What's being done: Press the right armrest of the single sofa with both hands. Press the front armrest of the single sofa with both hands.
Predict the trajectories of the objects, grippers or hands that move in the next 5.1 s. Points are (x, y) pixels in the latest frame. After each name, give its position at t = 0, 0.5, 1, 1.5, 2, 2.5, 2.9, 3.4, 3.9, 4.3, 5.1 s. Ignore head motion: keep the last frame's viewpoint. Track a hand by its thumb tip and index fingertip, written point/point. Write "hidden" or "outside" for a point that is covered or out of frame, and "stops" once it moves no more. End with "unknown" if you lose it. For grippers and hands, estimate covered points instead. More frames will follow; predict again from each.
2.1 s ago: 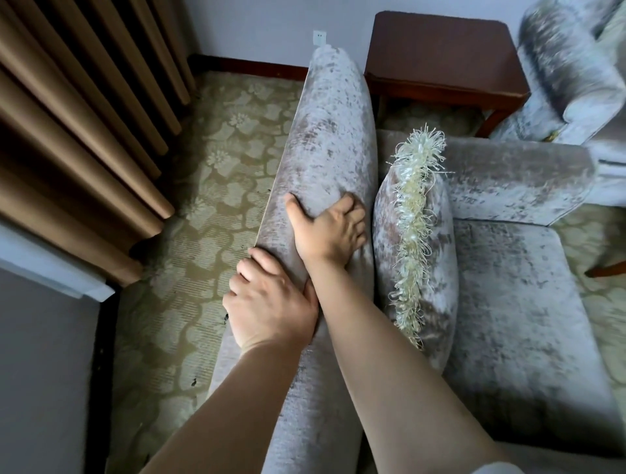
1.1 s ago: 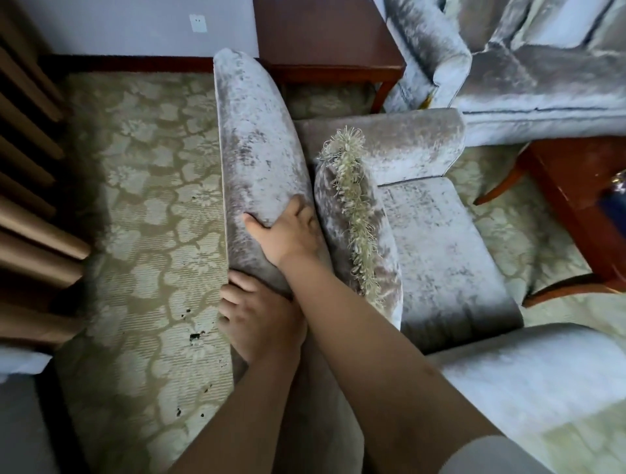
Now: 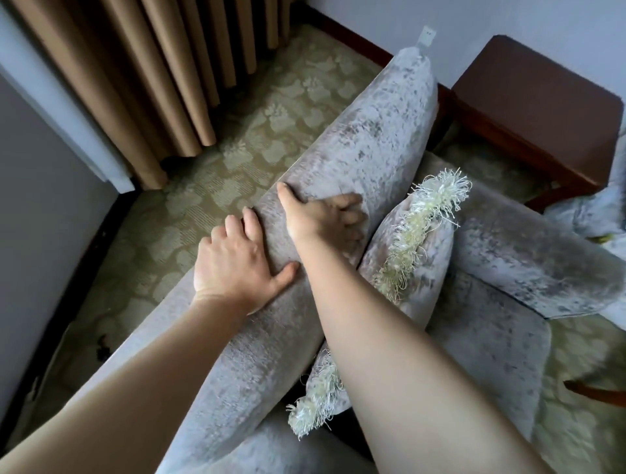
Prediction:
left hand: (299, 263)/(241, 213) (315, 271)/(253, 226) (330, 244)/(263, 207) (314, 265)/(247, 219) (308, 266)/(245, 227) (330, 231)/(267, 183) (316, 237)/(258, 187) (301, 251)/(242, 213) (299, 248)/(245, 204) (260, 218)/(247, 212) (343, 105)/(358, 91)
right hand: (282, 183)/(362, 198) (292, 189)/(373, 200) (305, 168)/(382, 183) (291, 186)/(369, 201) (292, 186)/(368, 201) (309, 157)/(384, 176) (302, 163)/(374, 181) (292, 173)/(362, 190) (292, 176)/(361, 189) (296, 174)/(359, 200) (339, 159)/(368, 200)

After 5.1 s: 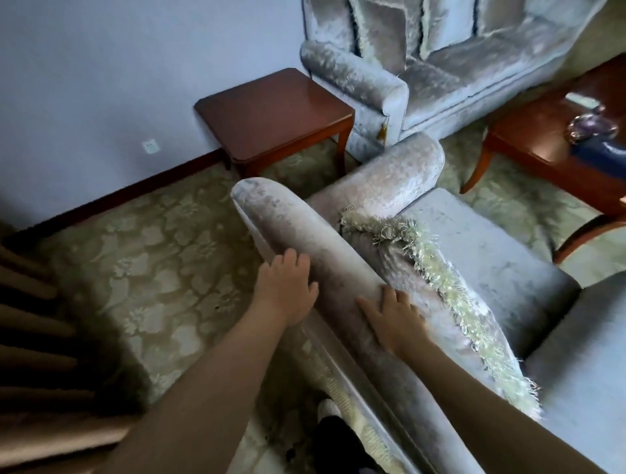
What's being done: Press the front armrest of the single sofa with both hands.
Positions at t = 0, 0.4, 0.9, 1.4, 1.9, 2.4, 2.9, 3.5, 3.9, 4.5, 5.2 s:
left hand: (317, 276)/(303, 257) (301, 213)/(298, 197) (318, 215)/(319, 215) (314, 204)/(299, 204) (289, 196)/(282, 209) (299, 173)/(296, 185) (340, 193)/(331, 198) (326, 168)/(331, 173) (362, 208)/(361, 201) (463, 336)/(461, 328) (515, 343)/(504, 336)
right hand: (356, 299)/(383, 286) (324, 239)/(350, 253) (331, 227)/(343, 243) (330, 224)/(339, 241) (308, 207)/(314, 223) (321, 187)/(327, 201) (344, 196)/(344, 209) (353, 191)/(355, 201) (372, 226)/(378, 235) (470, 355)/(473, 365) (528, 357)/(532, 375)

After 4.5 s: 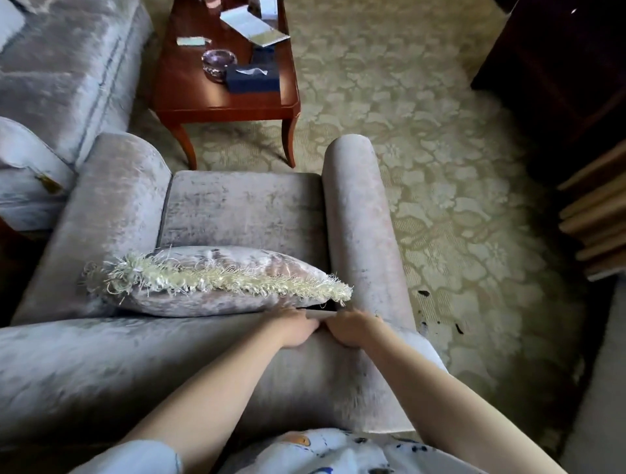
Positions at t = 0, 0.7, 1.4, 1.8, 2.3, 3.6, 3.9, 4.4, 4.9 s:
left hand: (315, 316)/(307, 306) (338, 278)/(328, 275) (333, 270)/(320, 275) (307, 288)/(280, 283) (306, 296)/(280, 280) (299, 309)/(247, 318) (292, 312)/(239, 342) (295, 297)/(272, 383) (290, 305)/(275, 385)
right hand: (330, 319)/(337, 316) (352, 279)/(361, 281) (353, 273)/(359, 278) (325, 293)/(333, 295) (323, 288)/(332, 292) (388, 365)/(343, 296) (399, 367)/(340, 296) (393, 278)/(342, 267) (272, 291)/(240, 282)

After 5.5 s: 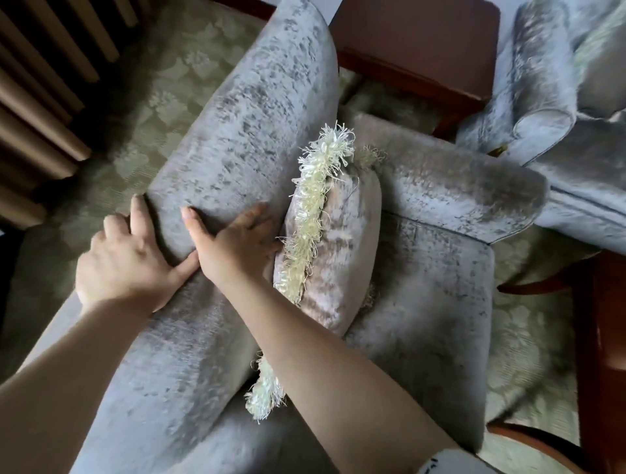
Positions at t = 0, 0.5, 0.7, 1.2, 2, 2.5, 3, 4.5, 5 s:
left hand: (208, 243)/(132, 200) (244, 253)/(166, 218) (242, 254)/(166, 215) (243, 244)/(166, 201) (227, 218)/(160, 179) (227, 198)/(162, 159) (198, 187)/(161, 148) (262, 40)/(306, 55) (283, 33)/(316, 56)
right hand: (186, 212)/(268, 205) (219, 221)/(288, 207) (223, 220)/(290, 206) (222, 213)/(287, 199) (210, 188)/(278, 184) (209, 162)/(278, 165) (214, 173)/(278, 171) (249, 124)/(285, 157) (294, 62)/(304, 115)

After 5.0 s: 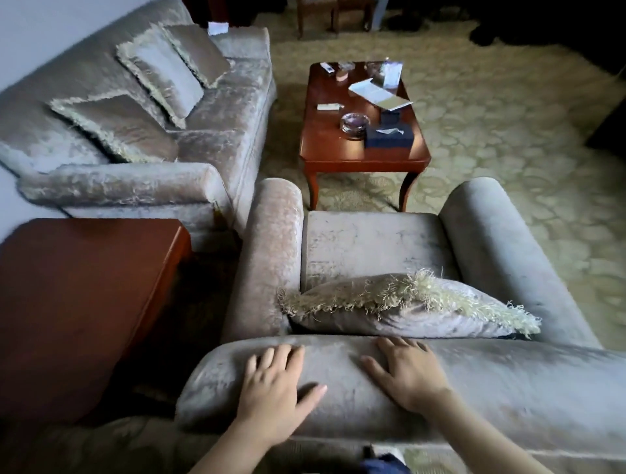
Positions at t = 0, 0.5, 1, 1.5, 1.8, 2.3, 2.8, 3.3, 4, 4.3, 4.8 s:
left hand: (325, 386)/(301, 353) (331, 351)/(315, 335) (351, 337)/(333, 327) (382, 341)/(357, 331) (473, 345)/(441, 348) (487, 330)/(453, 335) (413, 335)/(402, 333) (356, 346)/(352, 340) (356, 337)/(338, 333) (574, 400)/(525, 359) (595, 380)/(532, 365)
right hand: (360, 357)/(373, 345) (359, 357)/(370, 352) (414, 338)/(415, 340) (448, 340)/(450, 350) (493, 341)/(489, 350) (510, 334)/(512, 345) (426, 328)/(424, 332) (357, 330)/(360, 335) (418, 367)/(425, 354) (617, 435)/(614, 388) outside

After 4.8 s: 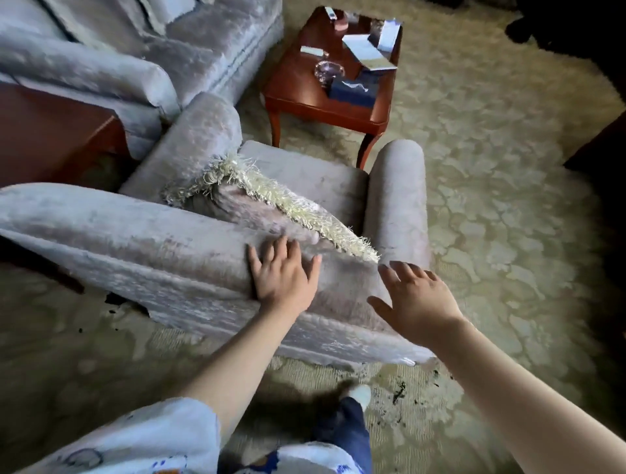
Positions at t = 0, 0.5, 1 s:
left hand: (316, 258)/(293, 251) (312, 257)/(289, 248) (325, 209)/(296, 209)
right hand: (365, 293)/(377, 261) (356, 226)/(342, 203) (364, 182)/(339, 169)

